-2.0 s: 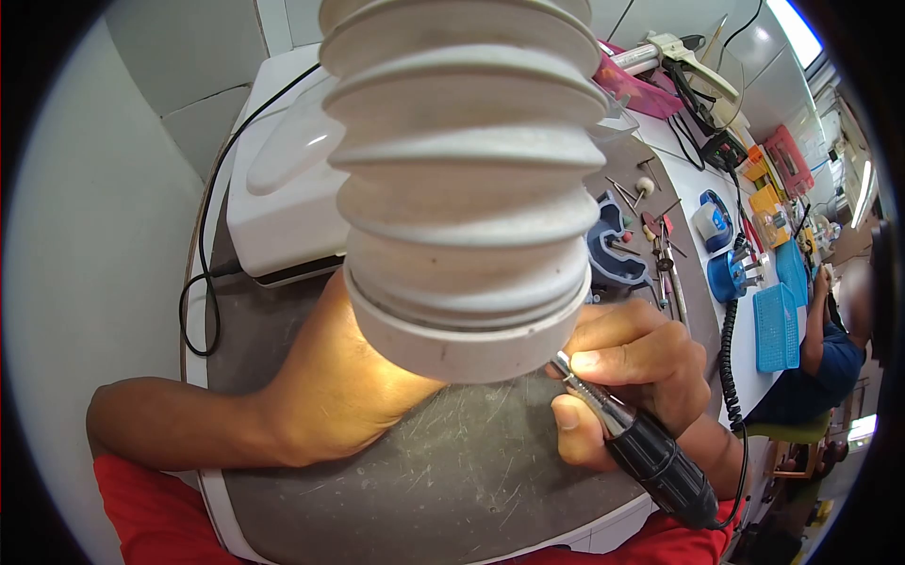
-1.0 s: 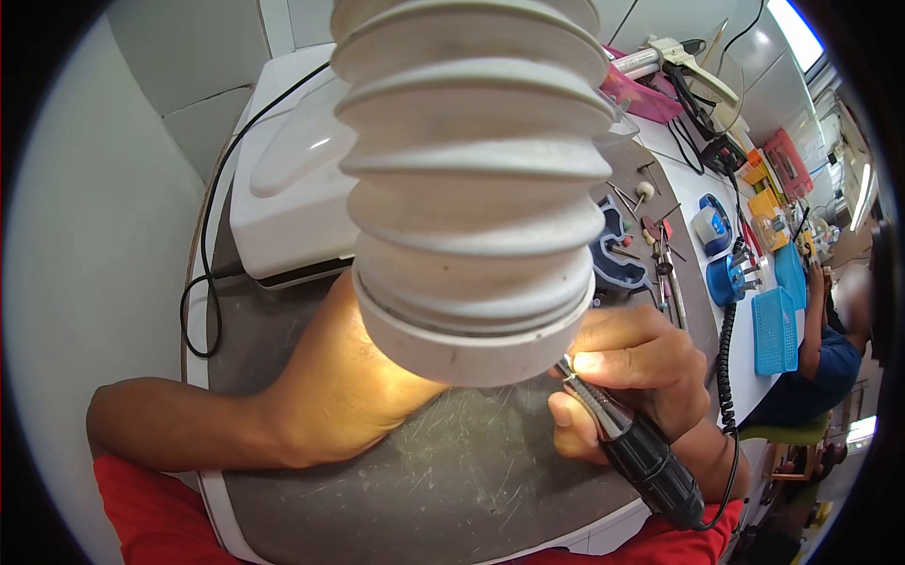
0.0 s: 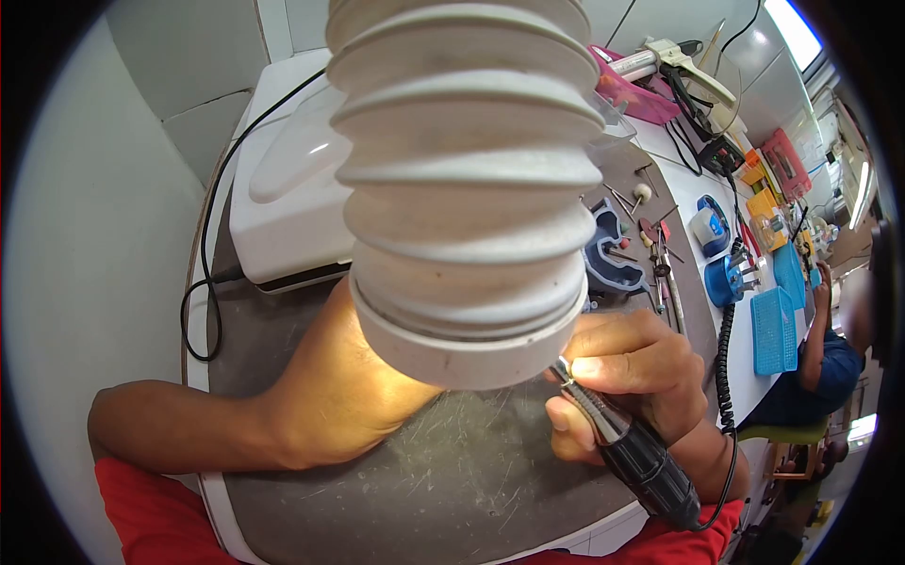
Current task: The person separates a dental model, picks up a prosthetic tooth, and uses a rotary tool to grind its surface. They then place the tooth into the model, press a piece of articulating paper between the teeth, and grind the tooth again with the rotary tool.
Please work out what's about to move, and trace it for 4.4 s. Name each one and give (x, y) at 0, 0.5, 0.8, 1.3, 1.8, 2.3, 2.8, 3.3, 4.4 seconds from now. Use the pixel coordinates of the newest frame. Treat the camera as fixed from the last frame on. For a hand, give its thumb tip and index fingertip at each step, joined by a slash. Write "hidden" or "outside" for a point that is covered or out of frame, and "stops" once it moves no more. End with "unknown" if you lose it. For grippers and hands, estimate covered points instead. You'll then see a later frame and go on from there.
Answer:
black rotary handpiece: (629, 449) (631, 450) (629, 451) (633, 449) (634, 447) (640, 452) (640, 452) (654, 446) (644, 445)
right hand: (531, 413)/(575, 359) (531, 410)/(570, 363) (530, 403)/(573, 357) (534, 418)/(570, 366) (533, 411)/(569, 363) (542, 422)/(593, 368) (542, 418)/(589, 365) (549, 424)/(589, 367) (545, 418)/(571, 366)

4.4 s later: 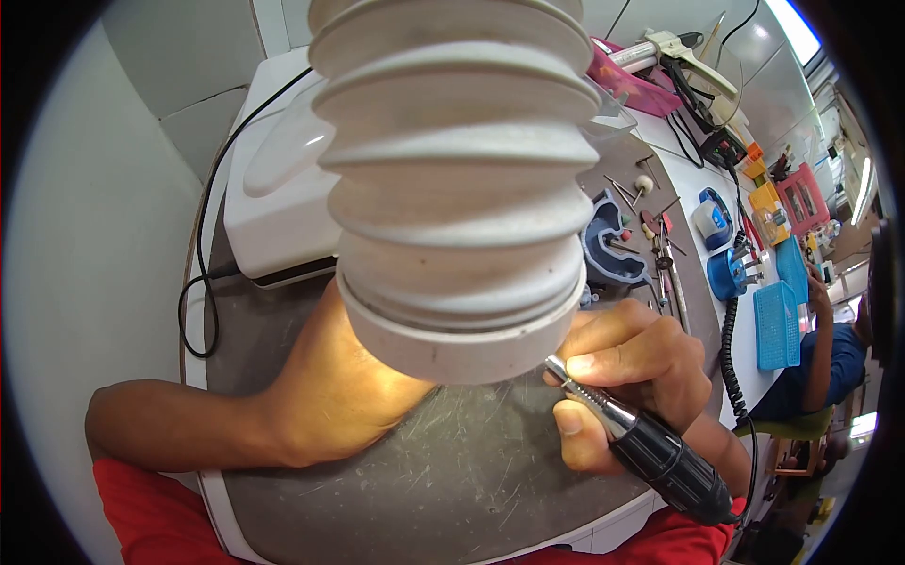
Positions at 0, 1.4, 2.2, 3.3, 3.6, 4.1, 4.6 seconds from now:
black rotary handpiece: (645, 444) (733, 374) (717, 317) (720, 325) stops
small ivory prosthetic tooth: hidden hidden (507, 305) (616, 301) (582, 311) (555, 345) (557, 345)
blue-grey lower dental arch model: hidden (558, 325) (558, 325) (558, 325) (544, 343) (527, 346) (529, 345)
left hand: (472, 351)/(448, 255) (486, 346)/(468, 274) (501, 312)/(510, 303) (520, 378)/(547, 309) (500, 362)/(517, 338) (502, 364)/(515, 340) (495, 364)/(508, 333)
right hand: (544, 414)/(570, 360) (698, 339)/(695, 273) (704, 349)/(717, 329) (616, 314)/(613, 284) (603, 313)/(599, 293) (567, 352)/(573, 333) (572, 361)/(580, 328)

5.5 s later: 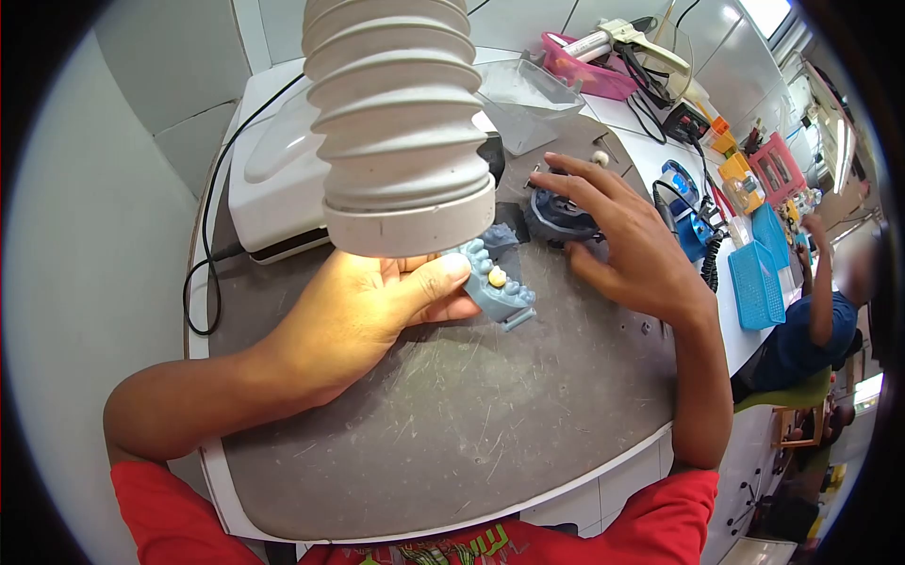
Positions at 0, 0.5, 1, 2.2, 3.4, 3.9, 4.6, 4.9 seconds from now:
blue-grey lower dental arch model: (488, 280) (487, 276) (478, 263) (492, 265) (477, 369) (457, 340) (466, 373) (464, 356)
blue-grey upper dental arch model: (561, 215) (572, 213) (559, 221) (532, 253) (485, 346) (460, 314) (461, 342) (462, 325)
blue and red articulating paper: hidden hidden hidden (560, 224) (560, 224) (560, 224) (559, 224) (557, 303)
left hand: (456, 262)/(466, 222) (465, 266)/(469, 210) (477, 286)/(473, 222) (478, 281)/(464, 216) (456, 350)/(520, 263) (427, 361)/(471, 272) (429, 358)/(504, 306) (467, 349)/(500, 280)
right hand: (578, 245)/(547, 178) (562, 275)/(572, 155) (555, 291)/(559, 170) (527, 325)/(542, 177) (500, 367)/(495, 310) (580, 211)/(581, 178) (575, 225)/(580, 208) (576, 314)/(588, 303)

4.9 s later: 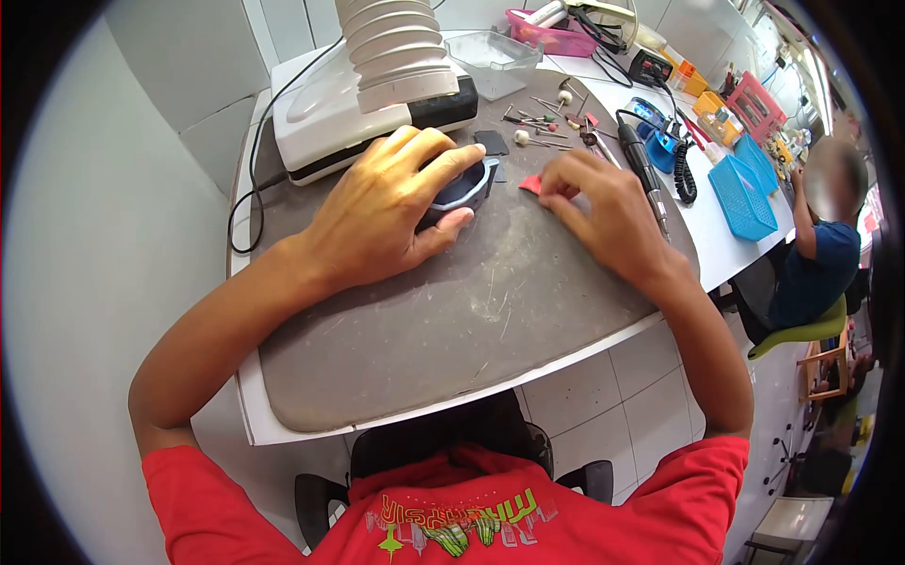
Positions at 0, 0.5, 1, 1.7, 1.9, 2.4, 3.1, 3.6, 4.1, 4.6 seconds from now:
blue and red articulating paper: (533, 184) (538, 196) (493, 222) (491, 207) (484, 205) (479, 209) stops
left hand: (463, 214)/(478, 154) (450, 212)/(477, 150) (448, 214)/(484, 142) (463, 207)/(477, 137) (463, 208)/(477, 138) (456, 212)/(481, 143) (451, 217)/(485, 147) stops
right hand: (553, 194)/(560, 183) (561, 203)/(559, 190) (506, 219)/(505, 225) (505, 204)/(503, 210) (497, 199)/(494, 203) (487, 196)/(492, 194) (518, 141)/(522, 164) (485, 148)/(498, 166) stops

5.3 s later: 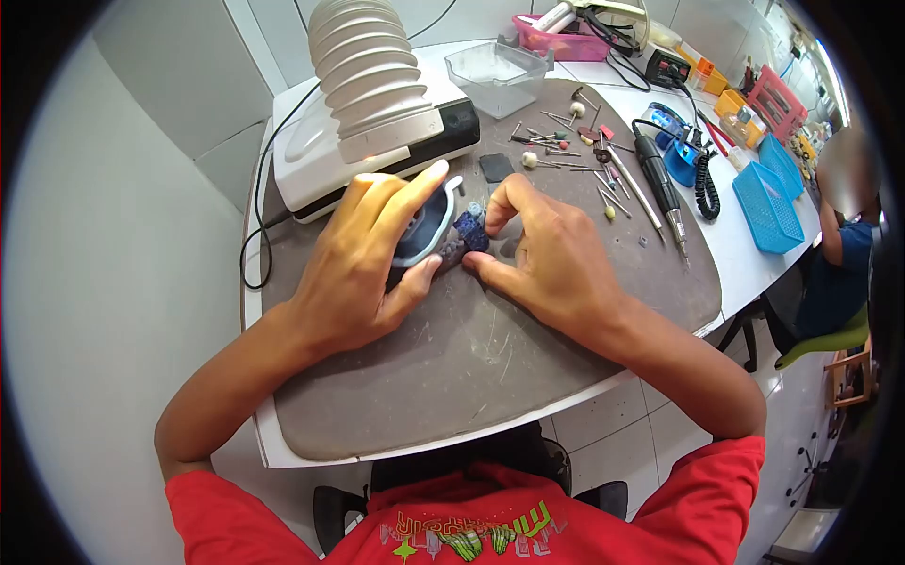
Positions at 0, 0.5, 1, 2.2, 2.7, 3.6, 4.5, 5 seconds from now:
black rotary handpiece: (660, 186) (660, 186) (660, 186) (660, 186) (660, 186) (691, 157) (523, 191) (503, 255)
small ivory prosthetic tooth: hidden (462, 232) (529, 238) (537, 223) (541, 223) hidden hidden hidden
blue-grey lower dental arch model: (451, 251) (451, 251) (505, 231) (530, 224) (536, 225) hidden hidden hidden
blue-grey upper dental arch model: (426, 226) (358, 245) (415, 236) (411, 186) (411, 186) hidden hidden hidden
blue and red articulating paper: (472, 230) (549, 169) stops
left hand: (428, 259)/(440, 166) (356, 277)/(358, 185) (400, 263)/(423, 195) (513, 241)/(531, 204) (521, 233)/(530, 212) (430, 190)/(447, 180) (412, 176)/(417, 144) (401, 186)/(406, 149)
right hand: (478, 258)/(503, 225) (532, 204)/(524, 158) (544, 263)/(540, 231) (562, 254)/(567, 214) (558, 252)/(565, 228) (686, 162)/(687, 195) (457, 201)/(467, 157) (458, 232)/(443, 201)

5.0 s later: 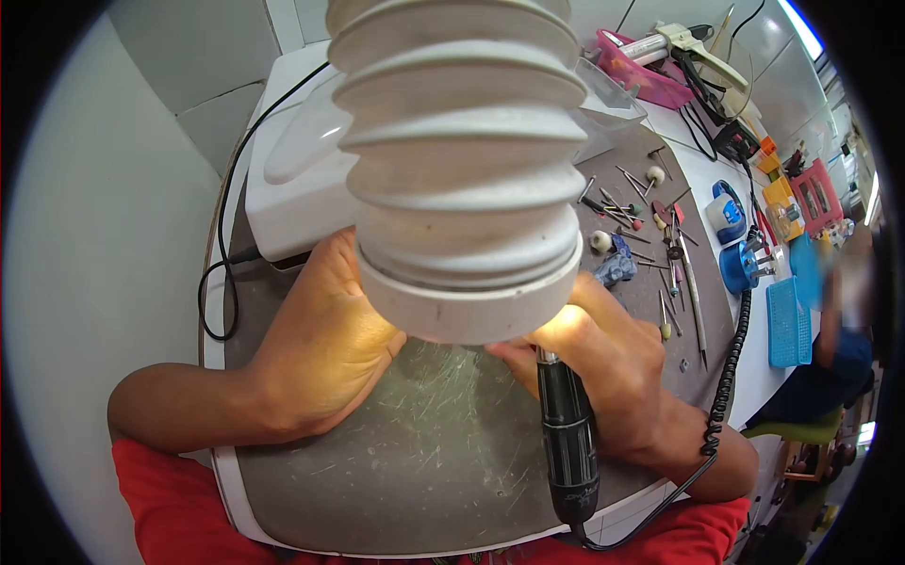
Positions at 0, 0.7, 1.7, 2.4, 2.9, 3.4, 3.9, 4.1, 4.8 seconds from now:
black rotary handpiece: (564, 417) (656, 427) (628, 415) (626, 414) (625, 415) (624, 416) (627, 416) (632, 414) (635, 413)
left hand: (454, 301)/(471, 227) (486, 322)/(501, 269) (478, 325)/(504, 291) (475, 317)/(504, 274) (475, 322)/(503, 279) (477, 324)/(506, 283) (472, 318)/(504, 265) (475, 321)/(505, 267) (475, 320)/(499, 276)
right hand: (508, 354)/(506, 324) (545, 342)/(552, 296) (527, 361)/(581, 311) (517, 376)/(577, 311) (518, 379)/(580, 311) (516, 374)/(578, 312) (519, 367)/(577, 312) (528, 375)/(583, 312) (532, 363)/(583, 311)

